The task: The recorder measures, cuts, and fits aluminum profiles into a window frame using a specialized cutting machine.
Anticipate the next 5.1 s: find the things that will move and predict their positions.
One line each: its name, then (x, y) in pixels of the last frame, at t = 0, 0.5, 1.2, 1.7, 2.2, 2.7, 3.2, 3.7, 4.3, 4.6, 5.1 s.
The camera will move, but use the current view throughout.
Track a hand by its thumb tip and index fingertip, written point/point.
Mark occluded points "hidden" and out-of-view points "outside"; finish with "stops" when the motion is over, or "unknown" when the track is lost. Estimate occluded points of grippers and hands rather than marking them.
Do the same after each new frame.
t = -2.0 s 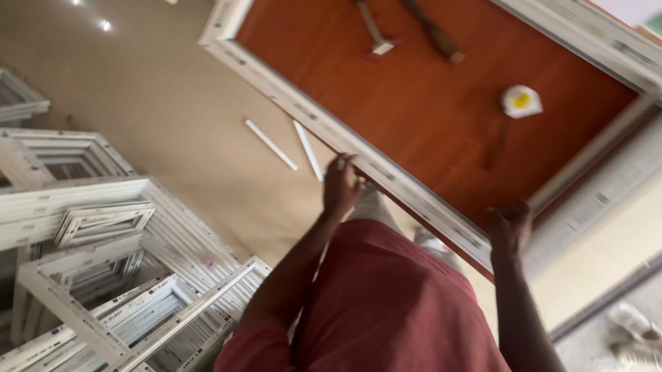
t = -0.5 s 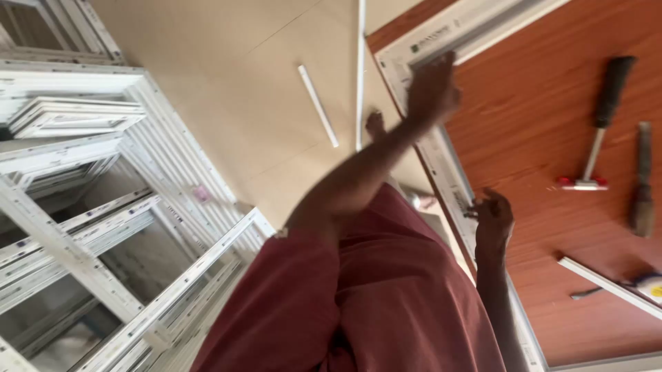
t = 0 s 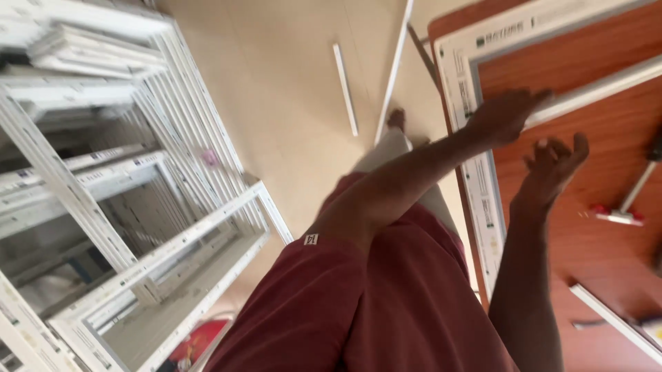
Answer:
long white profile strip: (394, 67) (394, 67) (394, 67) (371, 44) (307, 7) outside outside hidden hidden hidden hidden
short white profile strip: (595, 93) (604, 155) hidden hidden hidden hidden hidden hidden hidden hidden hidden
left hand: (528, 114)/(551, 87) (376, 159)/(380, 137) (250, 271)/(237, 244) (187, 170)/(165, 133) unknown
right hand: (546, 144)/(572, 133) (509, 151)/(561, 133) (355, 124)/(368, 107) (349, 83)/(361, 73) (314, 87)/(334, 64) (403, 59)/(428, 41) outside outside unknown

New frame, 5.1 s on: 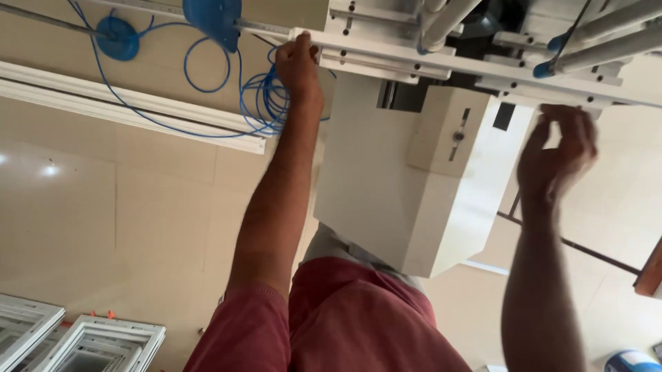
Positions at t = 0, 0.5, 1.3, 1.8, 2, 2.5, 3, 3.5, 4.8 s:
long white profile strip: (476, 67) (459, 68) (366, 41) (374, 47) (374, 42) (362, 38) (365, 38) (357, 38) (349, 32)
left hand: (303, 37)/(303, 47) (280, 34)/(286, 40) (293, 23)/(289, 27) (289, 23)/(284, 30) (287, 22)/(285, 28) (275, 33)/(278, 7) (285, 23)/(285, 16) (281, 23)/(284, 21) (283, 30)/(288, 20)
right hand: (545, 125)/(538, 116) (464, 107)/(461, 95) (460, 66)/(456, 55) (442, 69)/(447, 51) (446, 64)/(449, 53) (427, 58)/(436, 41) (428, 70)/(441, 55) (425, 64)/(432, 54) (419, 59)/(422, 42)

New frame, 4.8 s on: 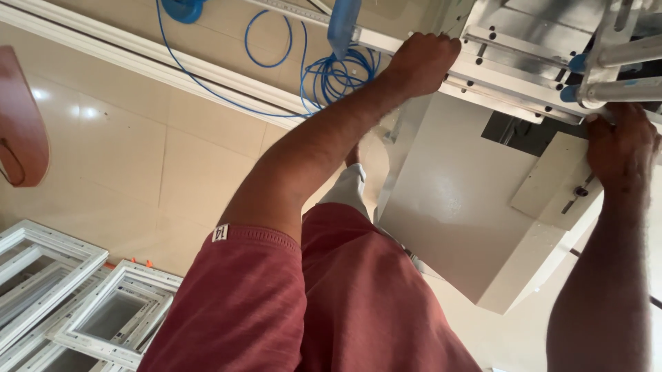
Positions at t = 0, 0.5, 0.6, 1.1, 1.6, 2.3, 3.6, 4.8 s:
long white profile strip: (528, 90) (527, 85) (529, 85) (530, 87) (532, 88) (531, 91) (539, 77) (548, 66)
left hand: (435, 66)/(443, 55) (442, 58)/(448, 49) (441, 57)/(448, 50) (439, 58)/(449, 49) (439, 57)/(450, 48) (434, 76)/(441, 55) (447, 43)/(446, 42) (451, 26)/(449, 25)
right hand: (598, 127)/(606, 107) (597, 120)/(600, 100) (595, 117)/(599, 100) (596, 120)/(606, 104) (596, 117)/(600, 112) (584, 119)/(599, 101) (514, 323)/(542, 326) (460, 260)/(459, 265)

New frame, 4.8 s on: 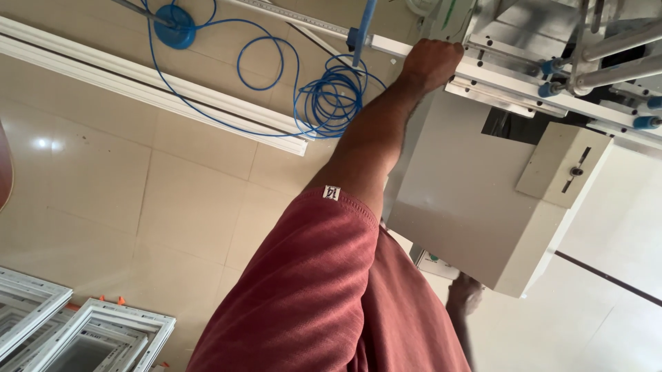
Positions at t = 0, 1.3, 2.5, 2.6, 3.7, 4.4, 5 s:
long white profile strip: (528, 89) (577, 108) stops
left hand: (449, 57)/(448, 56) (298, 198)/(300, 193) (344, 233)/(338, 226) (345, 234)/(339, 227) (351, 234)/(346, 226) stops
right hand: (463, 268)/(461, 274) (439, 286)/(453, 273) (454, 279)/(469, 260) stops

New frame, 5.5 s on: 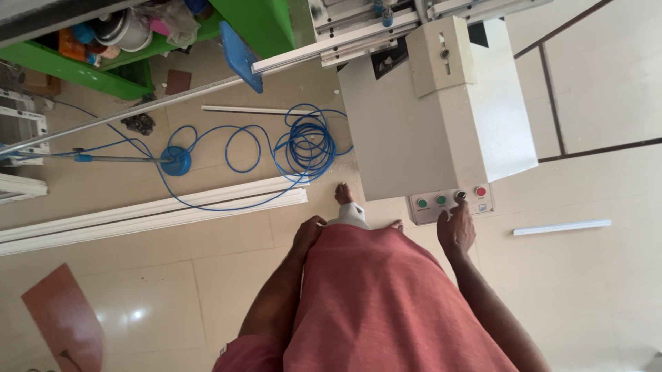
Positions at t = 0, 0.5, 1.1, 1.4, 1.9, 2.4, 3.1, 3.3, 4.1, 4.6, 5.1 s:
long white profile strip: (393, 23) (393, 23) (393, 23) (393, 23) (393, 23) (393, 23) (393, 23) (393, 23) (339, 45) (323, 31) (349, 111)
left hand: (326, 227)/(323, 224) (326, 230)/(323, 227) (327, 224)/(323, 222) (327, 224)/(323, 220) (326, 228)/(322, 225) (327, 229)/(323, 227) (327, 231)/(325, 229) (329, 226)/(327, 224) (308, 57)/(300, 45) (306, 38)/(296, 28) (297, 132)/(297, 135)
right hand: (442, 212)/(454, 199) (455, 205)/(463, 207) (457, 201)/(463, 203) (456, 202)/(468, 201) (459, 197)/(472, 195) (460, 196)/(471, 198) (461, 198)/(471, 199) (464, 201)/(469, 205) (447, 235)/(455, 228) (427, 232)/(430, 229) (432, 141)/(452, 119)

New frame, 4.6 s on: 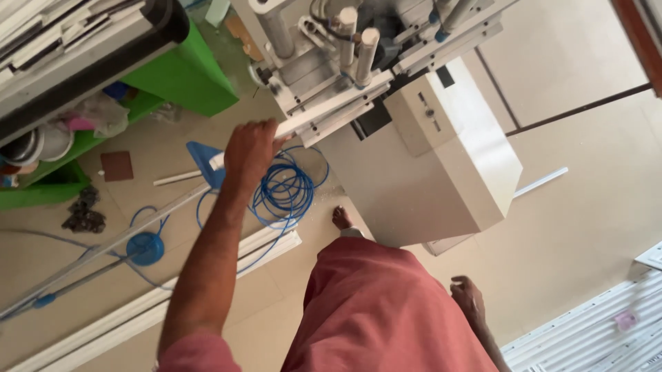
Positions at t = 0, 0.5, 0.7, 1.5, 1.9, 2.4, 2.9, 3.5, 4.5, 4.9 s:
long white profile strip: (304, 119) (359, 211) (414, 269) outside outside outside outside outside outside outside
white profile offcut: (460, 34) (460, 34) (460, 34) (460, 34) (460, 34) (460, 34) (460, 34) (460, 34) (460, 34) (488, 49)
left hand: (290, 138)/(276, 129) (308, 253)/(305, 246) (349, 295)/(334, 293) outside/(585, 368) outside/(660, 281) outside outside outside (640, 177)/(623, 171) (634, 179)/(617, 175)
right hand: (453, 285)/(454, 278) (468, 249)/(486, 223) (502, 258)/(516, 232) outside/(584, 354) (647, 369)/(654, 353) outside outside outside outside (631, 17)/outside

